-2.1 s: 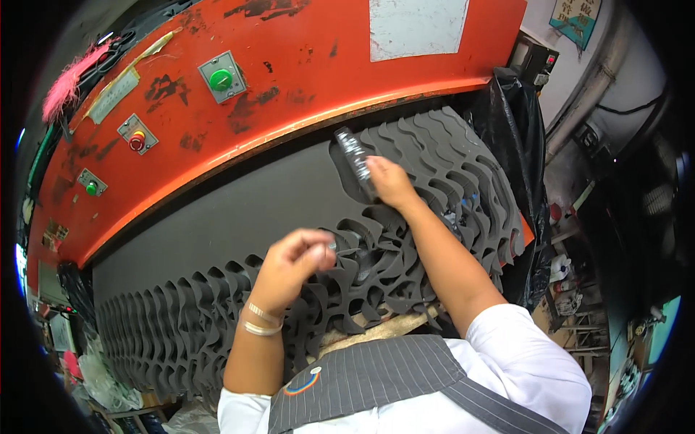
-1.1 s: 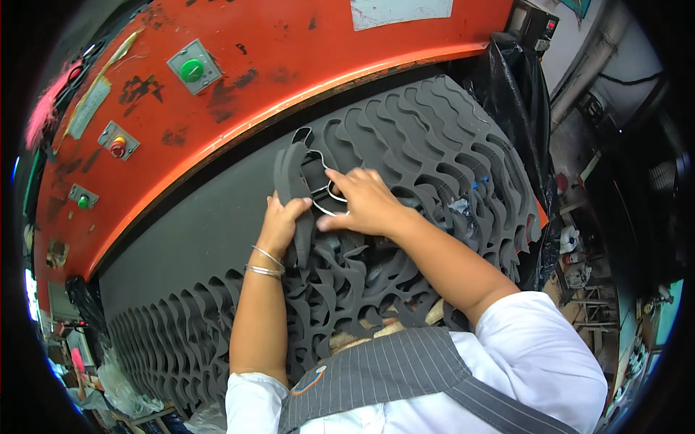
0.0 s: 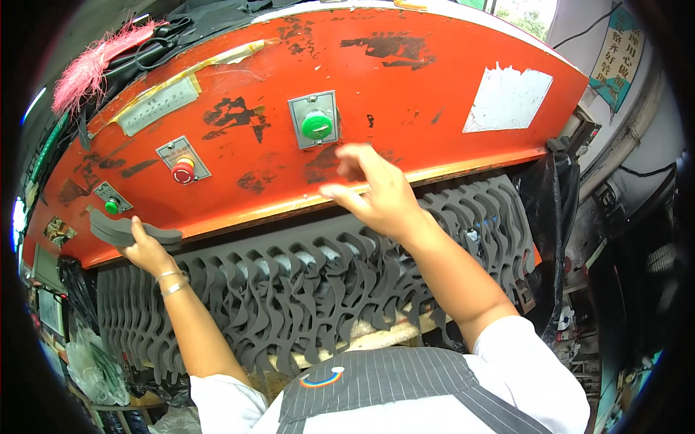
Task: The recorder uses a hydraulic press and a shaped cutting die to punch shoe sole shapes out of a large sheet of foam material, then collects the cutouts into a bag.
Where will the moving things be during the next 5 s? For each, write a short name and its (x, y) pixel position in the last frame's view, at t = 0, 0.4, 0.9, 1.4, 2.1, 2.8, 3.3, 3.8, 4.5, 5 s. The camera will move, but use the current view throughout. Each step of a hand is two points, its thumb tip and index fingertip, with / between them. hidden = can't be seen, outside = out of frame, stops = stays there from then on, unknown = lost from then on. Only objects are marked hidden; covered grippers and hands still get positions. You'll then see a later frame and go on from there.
curved metal cutting die: hidden hidden hidden hidden (371, 185) (393, 172) (334, 185) (351, 177) (364, 176) (364, 176)
large gray foam sheet: (304, 277) (304, 277) (304, 277) (304, 277) (320, 264) (324, 257) stops
pale sliding cutting board: (364, 339) (364, 339) (364, 339) (364, 339) (360, 320) (365, 350) stops
wavy gray foam cutout: (132, 231) (186, 259) (452, 246) (550, 287) hidden hidden hidden hidden hidden hidden
wavy gray foam cutout: hidden hidden hidden hidden hidden hidden (268, 181) (317, 214) (203, 193) (138, 207)
left hand: (132, 217)/(123, 219) (183, 251)/(182, 230) (329, 307)/(318, 288) (310, 291)/(289, 275) (352, 338)/(322, 323) (365, 183)/(363, 185) (268, 206)/(256, 186) (323, 211)/(329, 206) (210, 179)/(206, 177) (147, 196)/(146, 195)
right hand: (328, 191)/(343, 157) (317, 254)/(327, 232) (449, 296)/(451, 277) (560, 285)/(563, 288) (397, 206)/(404, 190) (398, 201)/(401, 188) (343, 243)/(351, 237) (355, 241)/(359, 207) (379, 222)/(387, 188) (342, 172)/(353, 172)

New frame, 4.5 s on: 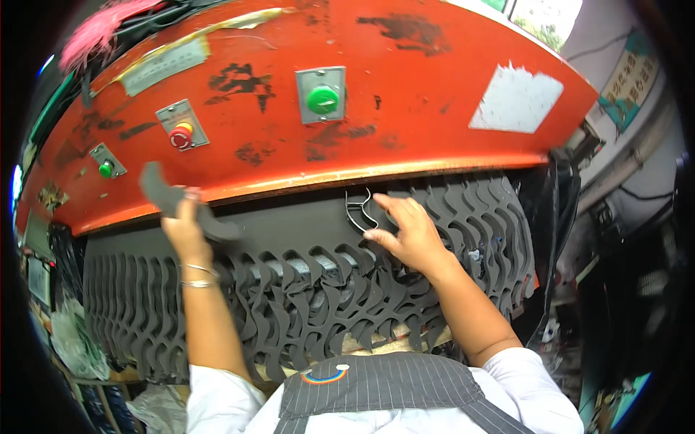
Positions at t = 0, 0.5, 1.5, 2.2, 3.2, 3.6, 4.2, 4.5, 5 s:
curved metal cutting die: (359, 208) (359, 208) (359, 208) (359, 208) (340, 235) (331, 186) (323, 201) (327, 218) (329, 225)
large gray foam sheet: (304, 266) (304, 266) (304, 266) (303, 267) (319, 272) (319, 272) (319, 272) (301, 287) (295, 303)
pale sliding cutting board: (364, 345) (364, 345) (364, 345) (348, 337) (364, 385) (364, 385) (364, 385) (358, 387) (427, 348)
wavy gray foam cutout: (185, 206) (122, 235) (574, 291) hidden hidden hidden hidden hidden hidden
wavy gray foam cutout: hidden hidden hidden hidden hidden (256, 221) (291, 245) (297, 247) (86, 185)
left hand: (190, 192)/(186, 187) (128, 223)/(127, 219) (291, 325)/(274, 304) (330, 359)/(306, 342) (350, 258)/(330, 219) (268, 211)/(270, 215) (298, 245)/(303, 229) (302, 244)/(304, 230) (89, 176)/(87, 178)
right hand: (370, 236)/(379, 200) (335, 198)/(346, 194) (582, 287)/(573, 285) (400, 241)/(401, 216) (346, 319)/(345, 293) (311, 224)/(331, 220) (329, 267)/(333, 235) (339, 273)/(342, 236) (312, 116)/(324, 107)

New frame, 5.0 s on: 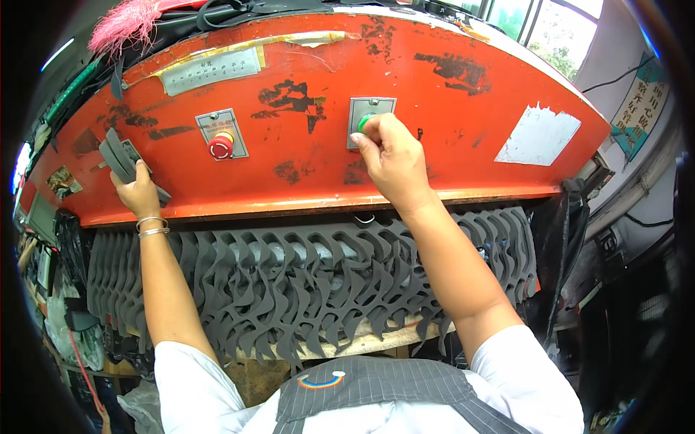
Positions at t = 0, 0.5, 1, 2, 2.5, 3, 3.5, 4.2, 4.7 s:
curved metal cutting die: (365, 218) hidden hidden (362, 210) (373, 197) (314, 254) (326, 188) (323, 189) hidden
large gray foam sheet: (309, 271) (309, 271) (309, 271) (313, 266) (301, 255) (301, 255) (301, 255) (337, 241) (269, 276)
pale sliding cutting board: (347, 345) (347, 345) (347, 345) (363, 350) (363, 356) (363, 356) (363, 356) (369, 338) (302, 365)
wavy gray foam cutout: (128, 165) (325, 277) (579, 298) hidden hidden hidden hidden hidden hidden
wavy gray foam cutout: hidden hidden hidden hidden hidden hidden (297, 220) (289, 208) (102, 184)
left hand: (133, 157)/(129, 159) (326, 270)/(339, 251) (322, 306)/(309, 302) (350, 353)/(332, 353) (352, 312)/(366, 301) (305, 262)/(296, 235) (303, 216)/(303, 203) (294, 214)/(304, 200) (113, 171)/(103, 165)
right hand: (360, 137)/(369, 133) (338, 338)/(333, 312) (566, 302)/(557, 301) (368, 233)/(373, 209) (385, 200)/(387, 190) (310, 312)/(312, 285) (318, 226)/(337, 199) (324, 228)/(329, 201) (344, 148)/(364, 130)

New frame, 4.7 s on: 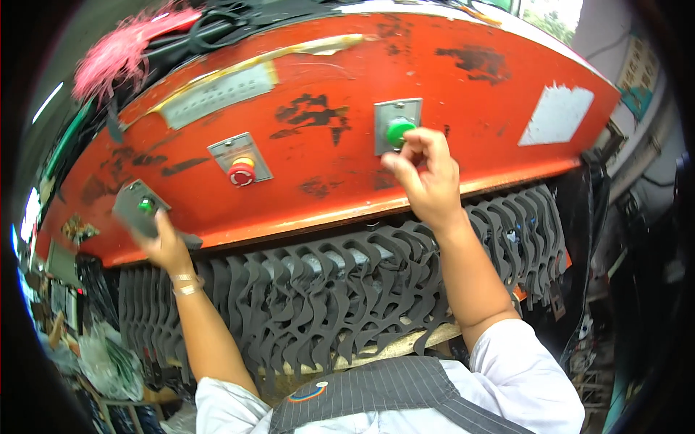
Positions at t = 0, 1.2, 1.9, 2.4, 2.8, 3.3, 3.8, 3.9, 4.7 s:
curved metal cutting die: hidden hidden (367, 253) (362, 214) (436, 178) (343, 310) (390, 347) (406, 340) (441, 330)
large gray foam sheet: (337, 282) (294, 356) (303, 323) (262, 306) stops
pale sliding cutting board: (375, 353) (340, 356) (362, 336) (301, 329) stops
wavy gray foam cutout: (147, 222) (254, 332) (254, 332) (287, 337) (210, 329) (285, 341) (351, 381) (369, 372) (370, 352)
wavy gray foam cutout: hidden hidden hidden hidden hidden hidden (369, 358) (387, 350) (393, 319)
left hand: (156, 210)/(143, 205) (319, 407)/(307, 392) (322, 400)/(310, 386) (294, 352)/(276, 325) (229, 341)/(200, 331) (331, 373)/(292, 327) (382, 403)/(352, 367) (405, 400)/(380, 354) (426, 348)/(403, 317)
right hand: (388, 160)/(403, 140) (385, 396)/(385, 377) (390, 394)/(392, 369) (346, 233)/(369, 213) (458, 172)/(451, 160) (373, 348)/(348, 307) (415, 380)/(392, 367) (416, 378)/(400, 357) (429, 378)/(405, 318)

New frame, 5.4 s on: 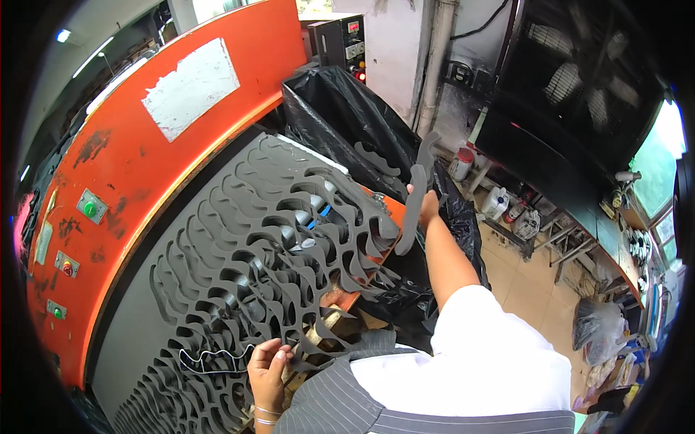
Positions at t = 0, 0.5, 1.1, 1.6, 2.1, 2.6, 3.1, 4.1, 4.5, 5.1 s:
curved metal cutting die: (215, 360) (223, 346) (218, 361) (231, 377) (194, 369) (157, 316) (148, 308) (123, 351) hidden hidden
large gray foam sheet: (239, 282) (239, 282) (239, 282) (239, 282) (239, 282) (239, 282) (239, 282) (239, 282) (239, 282) (159, 363)
pale sliding cutting board: (309, 340) (309, 340) (309, 340) (309, 340) (309, 340) (309, 340) (309, 340) (309, 340) (309, 340) (191, 382)
wavy gray foam cutout: (426, 161) (438, 181) hidden hidden hidden hidden hidden hidden hidden hidden
wavy gray foam cutout: (413, 212) (421, 209) (424, 186) hidden hidden hidden hidden hidden hidden hidden
left hand: (281, 351)/(278, 342) (289, 337)/(292, 329) (292, 343)/(293, 336) (200, 377)/(198, 369) (185, 348)/(176, 333) (179, 346)/(159, 325) (173, 339)/(157, 313) (75, 366)/(81, 367) (146, 376)/(155, 386) (179, 385)/(183, 386)
right hand: (409, 186)/(422, 193) (436, 189)/(427, 201) (428, 177)/(438, 178) (279, 280)/(275, 267) (212, 361)/(226, 354) (167, 306)/(175, 298) (180, 333)/(167, 316) (82, 276)/(73, 243) (126, 277)/(114, 263) (215, 372)/(191, 355)

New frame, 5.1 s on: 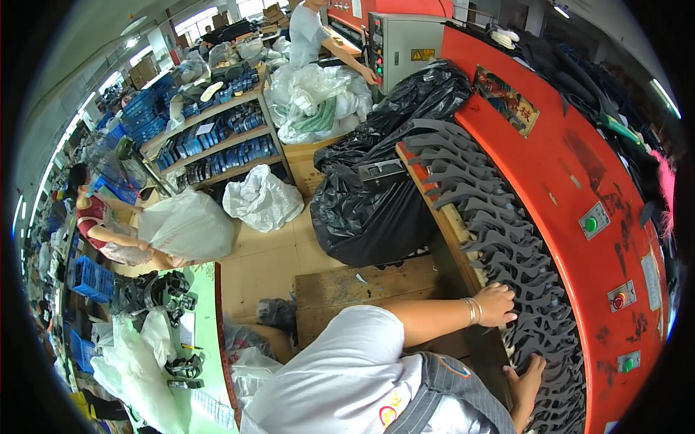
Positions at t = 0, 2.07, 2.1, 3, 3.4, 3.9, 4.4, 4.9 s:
curved metal cutting die: hidden (603, 319) (608, 316) (583, 278) (580, 280) (597, 285) hidden hidden
large gray foam sheet: (521, 271) (525, 301) (525, 301) (525, 301) (499, 308) (477, 295) (477, 295) (475, 275)
pale sliding cutting board: (483, 288) (482, 347) (482, 347) (482, 347) (461, 359) (448, 337) (448, 337) (397, 339)
left hand: (512, 318)/(503, 311) (560, 319)/(563, 312) (560, 317)/(562, 311) (568, 276)/(575, 268) (570, 278)/(580, 267) (591, 167)/(585, 168) (473, 321)/(475, 302) (328, 333)/(346, 321)
right hand: (508, 374)/(532, 356) (593, 323)/(593, 320) (600, 322)/(600, 318) (560, 292)/(573, 290) (560, 294)/(571, 290) (647, 298)/(660, 311) (533, 334)/(554, 325) (340, 382)/(367, 374)

